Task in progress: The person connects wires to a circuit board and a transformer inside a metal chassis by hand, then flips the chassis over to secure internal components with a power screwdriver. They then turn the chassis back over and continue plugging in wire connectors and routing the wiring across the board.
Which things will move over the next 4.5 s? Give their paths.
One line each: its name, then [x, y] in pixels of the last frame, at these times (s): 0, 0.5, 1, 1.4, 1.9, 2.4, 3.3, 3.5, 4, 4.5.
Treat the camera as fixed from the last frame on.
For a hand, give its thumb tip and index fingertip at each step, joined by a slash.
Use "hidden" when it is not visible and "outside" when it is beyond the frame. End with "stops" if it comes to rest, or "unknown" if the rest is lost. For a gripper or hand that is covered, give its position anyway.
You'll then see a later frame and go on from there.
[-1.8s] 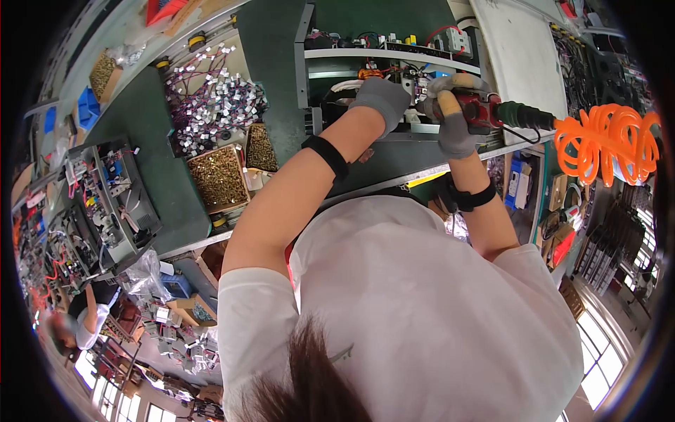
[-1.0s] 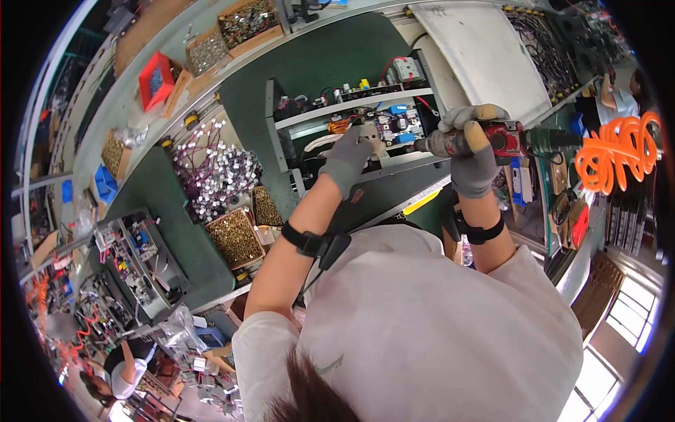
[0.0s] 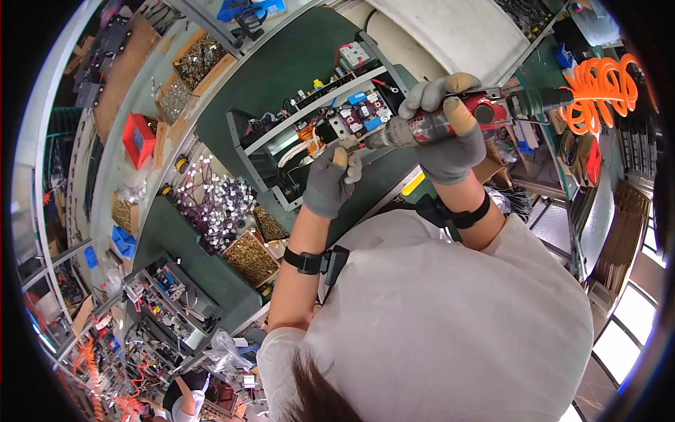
red power screwdriver: [456, 119] [455, 103] [465, 92] [445, 86] [417, 82] [397, 88] [376, 94] [375, 95] [376, 96] [440, 91]
left hand: [342, 151]/[354, 142] [351, 148]/[364, 142] [334, 117]/[328, 119] [343, 118]/[346, 116] [335, 116]/[338, 99] [325, 115]/[337, 104] [325, 115]/[334, 107] [324, 117]/[333, 109] [326, 112]/[335, 102] [343, 139]/[338, 124]
right hand: [456, 106]/[451, 87] [456, 85]/[445, 69] [455, 77]/[448, 62] [421, 73]/[427, 65] [387, 82]/[393, 69] [366, 101]/[368, 80] [342, 109]/[345, 88] [338, 109]/[341, 89] [341, 106]/[344, 90] [413, 78]/[418, 61]

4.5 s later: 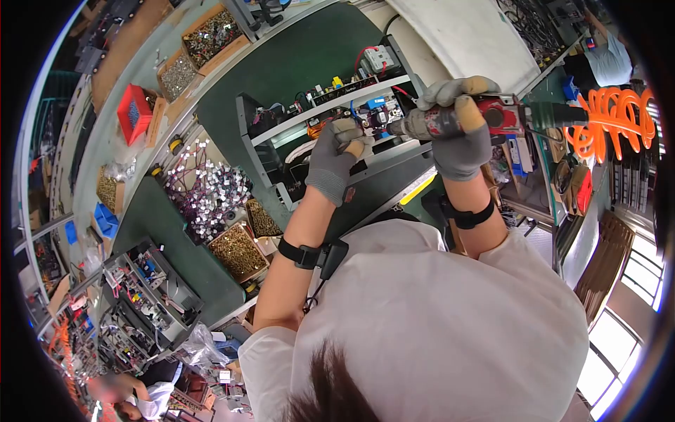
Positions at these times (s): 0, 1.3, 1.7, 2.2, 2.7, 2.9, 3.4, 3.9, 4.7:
red power screwdriver: [483, 119] [509, 117] [522, 108] [498, 96] [476, 104] [474, 107] [465, 100] [449, 92] [446, 60]
left hand: [360, 144]/[357, 127] [397, 129]/[395, 120] [403, 99]/[409, 88] [393, 97]/[401, 93] [381, 93]/[394, 93] [380, 92]/[393, 91] [393, 94]/[399, 83] [397, 95]/[394, 75] [259, 152]/[237, 146]
right hand: [459, 100]/[468, 85] [520, 102]/[513, 89] [515, 93]/[514, 83] [478, 81]/[484, 71] [451, 90]/[460, 80] [447, 94]/[461, 81] [435, 91]/[448, 79] [412, 87]/[424, 77] [425, 54]/[429, 52]

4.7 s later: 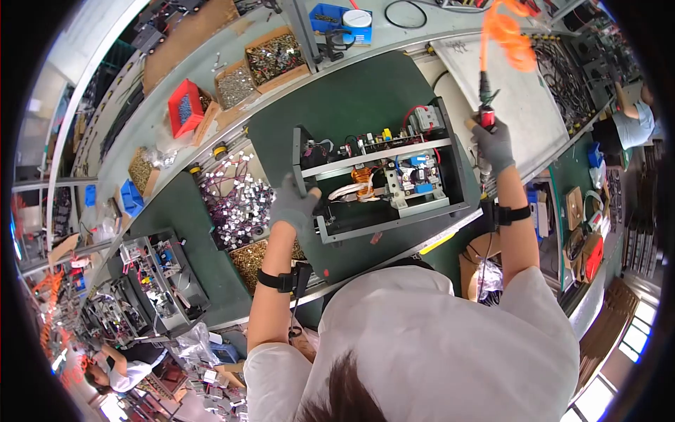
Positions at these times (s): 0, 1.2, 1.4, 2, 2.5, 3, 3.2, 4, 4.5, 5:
red power screwdriver: [486, 131] [457, 235] [456, 237] [493, 201] [565, 150] [539, 143] [428, 190] [287, 287] [342, 267] [442, 270]
metal chassis with circuit boards: [374, 169] [357, 179] [358, 184] [417, 150] [486, 111] [496, 109] [488, 123] stops
metal chassis with circuit boards: [163, 276] [163, 276] [163, 276] [163, 276] [163, 276] [160, 283] [157, 282] [162, 278] [184, 283] [265, 238]
green conveyor pallet: [359, 111] [359, 111] [359, 111] [373, 178] [452, 139] [459, 130] [456, 136] stops
green conveyor pallet: [200, 258] [200, 258] [200, 258] [200, 258] [200, 258] [186, 268] [186, 275] [197, 273] [211, 267] [272, 221]
left hand: [307, 183]/[287, 172] [300, 194]/[283, 171] [350, 244]/[338, 214] [432, 230]/[433, 208] [459, 204]/[454, 169] [255, 290]/[246, 292] [207, 325]/[205, 328] [173, 328]/[175, 313] [222, 310]/[230, 303] [292, 279]/[300, 281]
right hand: [469, 123]/[472, 121] [433, 244]/[444, 229] [429, 238]/[443, 223] [482, 199]/[492, 194] [553, 143]/[562, 153] [522, 138]/[535, 131] [412, 195]/[416, 180] [281, 296]/[282, 284] [329, 274]/[335, 259] [423, 268]/[440, 256]

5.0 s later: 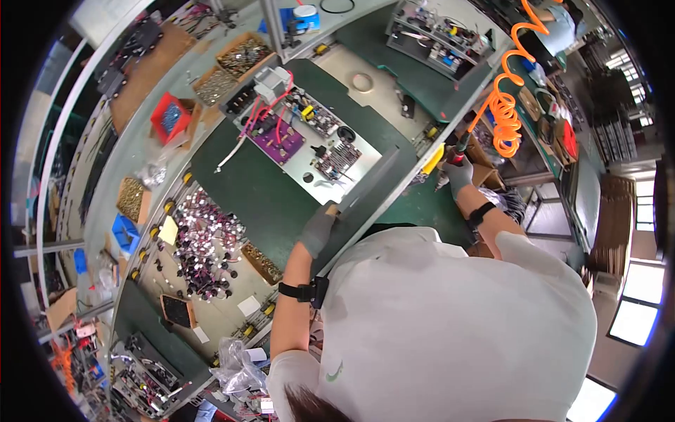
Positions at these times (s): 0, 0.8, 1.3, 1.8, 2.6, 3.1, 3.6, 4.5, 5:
red power screwdriver: [456, 160] [432, 180] hidden hidden hidden hidden hidden hidden hidden
metal chassis with circuit boards: [309, 139] [338, 111] [319, 108] [274, 125] [227, 174] [266, 191] [269, 192] [282, 179] [282, 179]
green conveyor pallet: [290, 174] [288, 213] stops
left hand: [333, 209]/[340, 214] [340, 206]/[343, 198] [348, 212]/[345, 204] [278, 213]/[270, 204] [281, 231]/[241, 244] [230, 239]/[211, 222] [323, 232]/[316, 221] [322, 235]/[319, 217] [322, 235]/[325, 224]
right hand: [439, 166]/[448, 152] [421, 187]/[425, 178] [416, 184]/[413, 183] [339, 101]/[332, 104] [247, 88]/[247, 83] [350, 158]/[363, 149] [354, 165]/[372, 161] [328, 209]/[327, 214] [337, 222]/[333, 222]

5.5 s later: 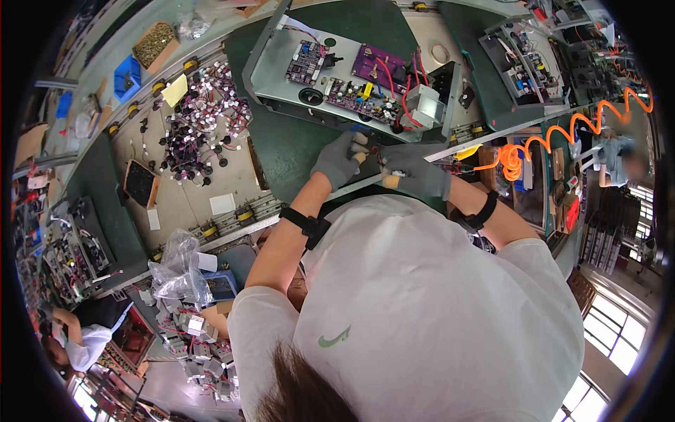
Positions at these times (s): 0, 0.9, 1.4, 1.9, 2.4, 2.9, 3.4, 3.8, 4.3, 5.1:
thin wire with white connectors: [378, 160] [396, 159] [400, 158] [397, 152] [400, 161] [383, 173] [362, 160] [364, 158] [305, 135] [332, 118]
left hand: [363, 154]/[367, 145] [381, 157]/[379, 162] [399, 161]/[404, 163] [394, 159]/[399, 154] [382, 190]/[386, 181] [383, 182]/[383, 167] [366, 169]/[366, 162] [365, 167]/[370, 154] [311, 139]/[318, 136] [338, 122]/[344, 127]
right hand: [388, 174]/[387, 169] [414, 167]/[413, 159] [427, 165]/[420, 158] [410, 148]/[408, 158] [438, 160]/[426, 147] [395, 175]/[385, 170] [371, 169]/[376, 157] [378, 168]/[369, 167] [359, 101]/[345, 92] [367, 111]/[363, 102]

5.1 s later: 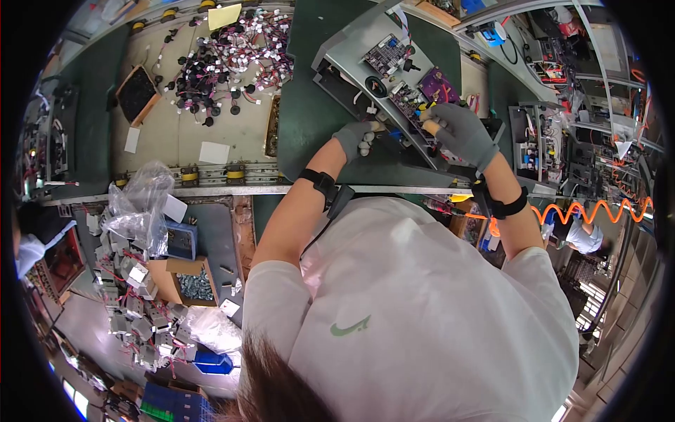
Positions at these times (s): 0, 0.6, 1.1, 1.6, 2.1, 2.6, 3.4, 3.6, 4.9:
thin wire with white connectors: [371, 116] [349, 118] [337, 95] [347, 96] [367, 100] [369, 92] [396, 70] [416, 67] [369, 86]
left hand: [376, 122]/[380, 129] [361, 125]/[365, 123] [341, 98]/[338, 89] [340, 102]/[347, 96] [362, 105]/[367, 94] [369, 100]/[370, 84] [344, 106]/[340, 93] [358, 108]/[356, 95] [369, 101]/[371, 86]
right hand: [429, 127]/[428, 117] [428, 124]/[426, 114] [427, 122]/[425, 114] [429, 122]/[425, 114] [410, 104]/[408, 92] [382, 96]/[376, 83] [412, 57]/[419, 48] [443, 62]/[448, 56] [386, 84]/[379, 74]

